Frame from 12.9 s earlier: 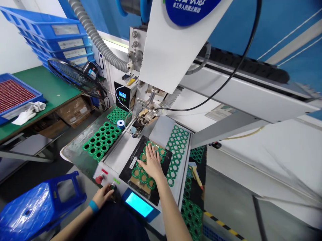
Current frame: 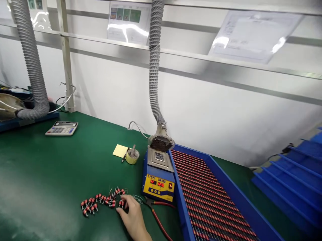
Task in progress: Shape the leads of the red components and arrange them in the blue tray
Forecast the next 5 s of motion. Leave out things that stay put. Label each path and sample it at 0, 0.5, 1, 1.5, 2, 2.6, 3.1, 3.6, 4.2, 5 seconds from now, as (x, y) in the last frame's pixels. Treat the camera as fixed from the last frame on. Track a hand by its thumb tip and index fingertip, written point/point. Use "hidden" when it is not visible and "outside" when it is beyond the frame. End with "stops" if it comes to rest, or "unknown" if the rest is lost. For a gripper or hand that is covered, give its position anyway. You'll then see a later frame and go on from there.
red and black coil component: (122, 204) (155, 172) (179, 187) (170, 182) (168, 188) (167, 187) (169, 188) (167, 179) (162, 176) (160, 176)
right hand: (120, 210)/(119, 200) (150, 176)/(151, 170) (174, 190)/(177, 185) (175, 180)/(169, 181) (189, 173)/(183, 174) (174, 174)/(172, 186) (173, 179)/(168, 184) (175, 177)/(171, 184) (182, 175)/(177, 174) (172, 175)/(169, 179)

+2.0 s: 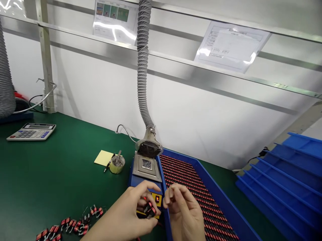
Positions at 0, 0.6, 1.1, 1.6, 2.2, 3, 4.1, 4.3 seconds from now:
red and black coil component: (149, 210) (148, 209) (150, 211) (147, 199) (142, 194) (140, 195) (138, 195) (137, 194)
left hand: (153, 224)/(161, 193) (156, 230)/(161, 188) (159, 230)/(158, 183) (165, 203)/(165, 195) (156, 192)/(157, 198) (153, 190)/(152, 203) (150, 189)/(150, 203) (149, 186)/(148, 200)
right hand: (173, 189)/(168, 190) (157, 192)/(154, 207) (154, 199)/(149, 205) (157, 195)/(152, 204) (166, 192)/(160, 190) (155, 192)/(151, 197) (157, 198)/(155, 196) (157, 198)/(155, 200)

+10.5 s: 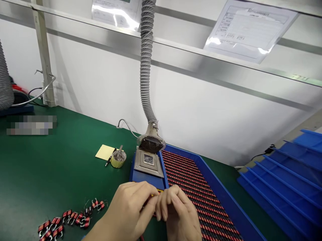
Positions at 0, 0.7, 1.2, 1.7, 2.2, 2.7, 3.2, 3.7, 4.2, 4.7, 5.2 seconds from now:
red and black coil component: hidden hidden hidden (141, 199) (142, 198) (143, 202) (144, 201) (144, 200) (150, 188) (144, 190) (144, 191)
left hand: (154, 194)/(157, 206) (155, 196)/(157, 209) (156, 197)/(159, 209) (155, 192)/(157, 205) (155, 193)/(157, 206) (157, 194)/(159, 205) (156, 196)/(159, 208) (159, 197)/(158, 212) (160, 194)/(157, 169) (148, 173)/(149, 178) (149, 178)/(151, 178)
right hand: (169, 190)/(162, 208) (164, 191)/(161, 209) (163, 193)/(159, 206) (159, 197)/(158, 196) (162, 199)/(160, 196) (167, 196)/(163, 204) (169, 192)/(166, 212) (176, 192)/(172, 201) (159, 188)/(156, 181) (149, 189)/(150, 185) (150, 187)/(150, 185)

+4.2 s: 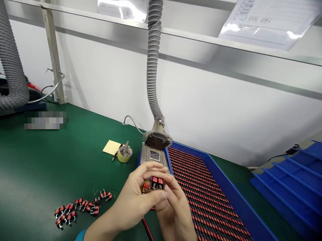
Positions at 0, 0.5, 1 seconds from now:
red and black coil component: (157, 183) (151, 185) (152, 186)
left hand: (167, 189)/(165, 165) (155, 168)/(156, 173) (157, 174)/(158, 174)
right hand: (166, 184)/(163, 177) (156, 184)/(157, 181) (157, 182)/(157, 180)

